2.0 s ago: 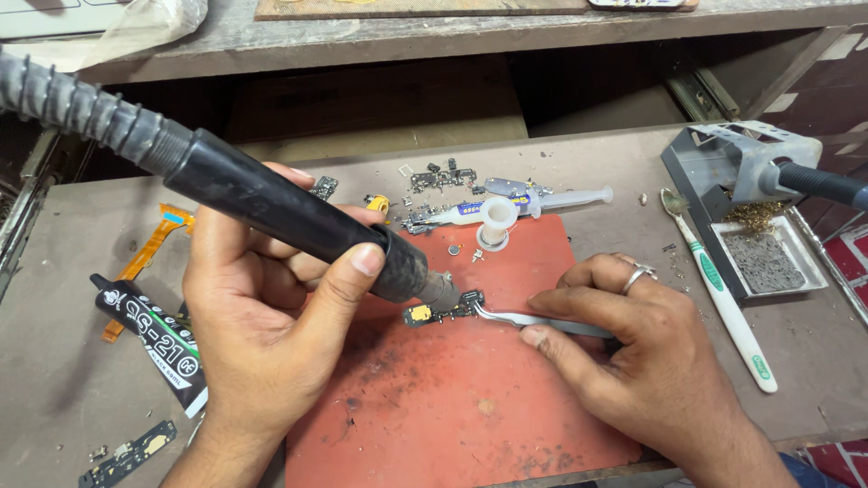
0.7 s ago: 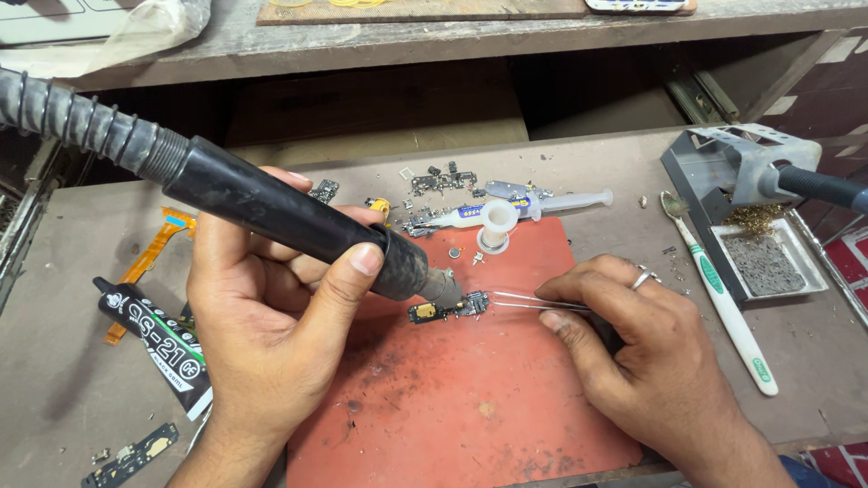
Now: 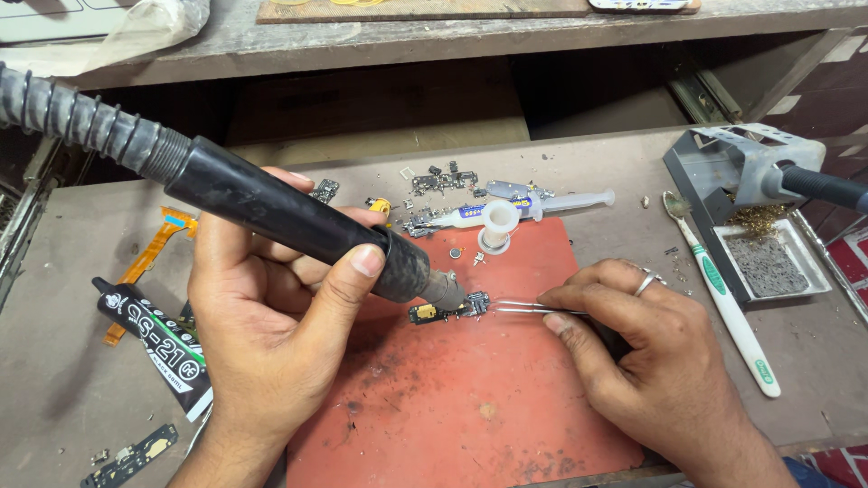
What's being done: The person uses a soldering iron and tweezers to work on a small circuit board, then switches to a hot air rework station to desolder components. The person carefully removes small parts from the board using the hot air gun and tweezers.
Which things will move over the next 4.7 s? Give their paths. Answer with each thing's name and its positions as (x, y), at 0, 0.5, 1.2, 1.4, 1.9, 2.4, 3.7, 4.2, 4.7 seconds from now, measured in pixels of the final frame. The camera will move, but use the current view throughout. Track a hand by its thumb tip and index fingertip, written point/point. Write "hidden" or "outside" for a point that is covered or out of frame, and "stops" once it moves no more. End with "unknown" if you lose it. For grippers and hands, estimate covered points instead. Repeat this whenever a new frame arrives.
curved metal tweezers: (553, 309) (549, 315) (544, 325) (543, 331) (544, 325) (546, 326) (546, 322) (546, 320) (561, 310)
right hand: (560, 323)/(553, 305) (551, 328)/(545, 307) (545, 337)/(541, 321) (539, 340)/(539, 324) (545, 335)/(542, 322) (544, 334)/(540, 319) (549, 331)/(547, 318) (549, 329)/(549, 317) (564, 321)/(552, 291)

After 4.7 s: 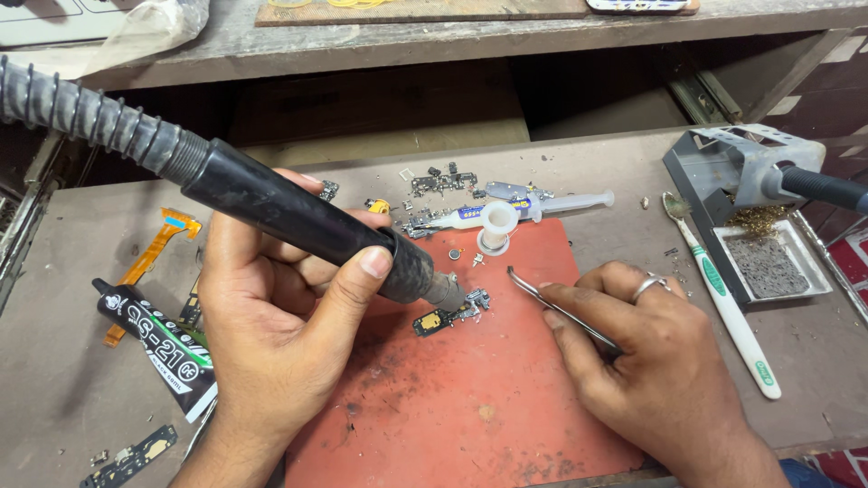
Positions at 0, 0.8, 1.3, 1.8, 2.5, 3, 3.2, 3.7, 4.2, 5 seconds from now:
curved metal tweezers: (562, 310) (568, 289) (585, 281) (553, 331) (544, 333) (539, 331) (538, 329) (541, 320) stops
small circuit board with yellow patch: (452, 313) (452, 313) (452, 313) (452, 313) (453, 316) (459, 327) (461, 332) stops
tiny black board component: (510, 270) (530, 253) (532, 239) stops
right hand: (565, 322)/(553, 292) (574, 307)/(556, 270) (578, 295)/(578, 271) (549, 341)/(550, 319) (541, 345)/(538, 322) (544, 343)/(538, 323) (545, 339)/(536, 322) (549, 331)/(539, 314) stops

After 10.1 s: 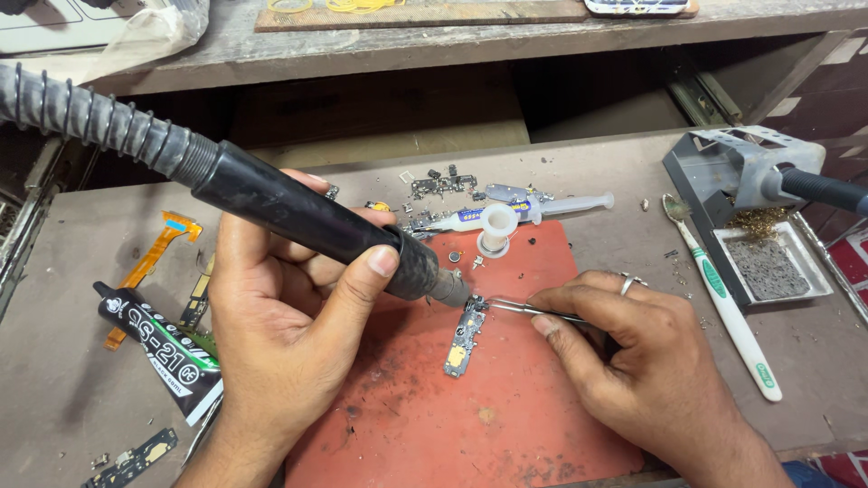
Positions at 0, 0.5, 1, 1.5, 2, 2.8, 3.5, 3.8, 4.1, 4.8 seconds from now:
curved metal tweezers: (547, 313) (546, 315) (544, 316) (540, 317) (543, 317) (547, 320) (540, 323) (537, 325) stops
right hand: (549, 327)/(544, 309) (548, 328)/(543, 311) (549, 328)/(540, 310) (547, 333)/(537, 318) (548, 332)/(538, 316) (550, 332)/(546, 318) (548, 338)/(537, 323) (553, 342)/(534, 323) stops

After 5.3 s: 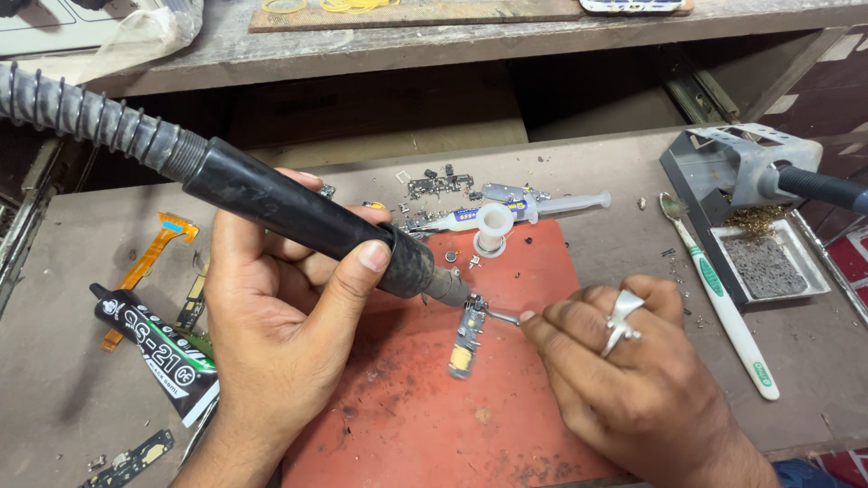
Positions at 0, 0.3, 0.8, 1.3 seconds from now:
curved metal tweezers: (532, 324) (544, 322) stops

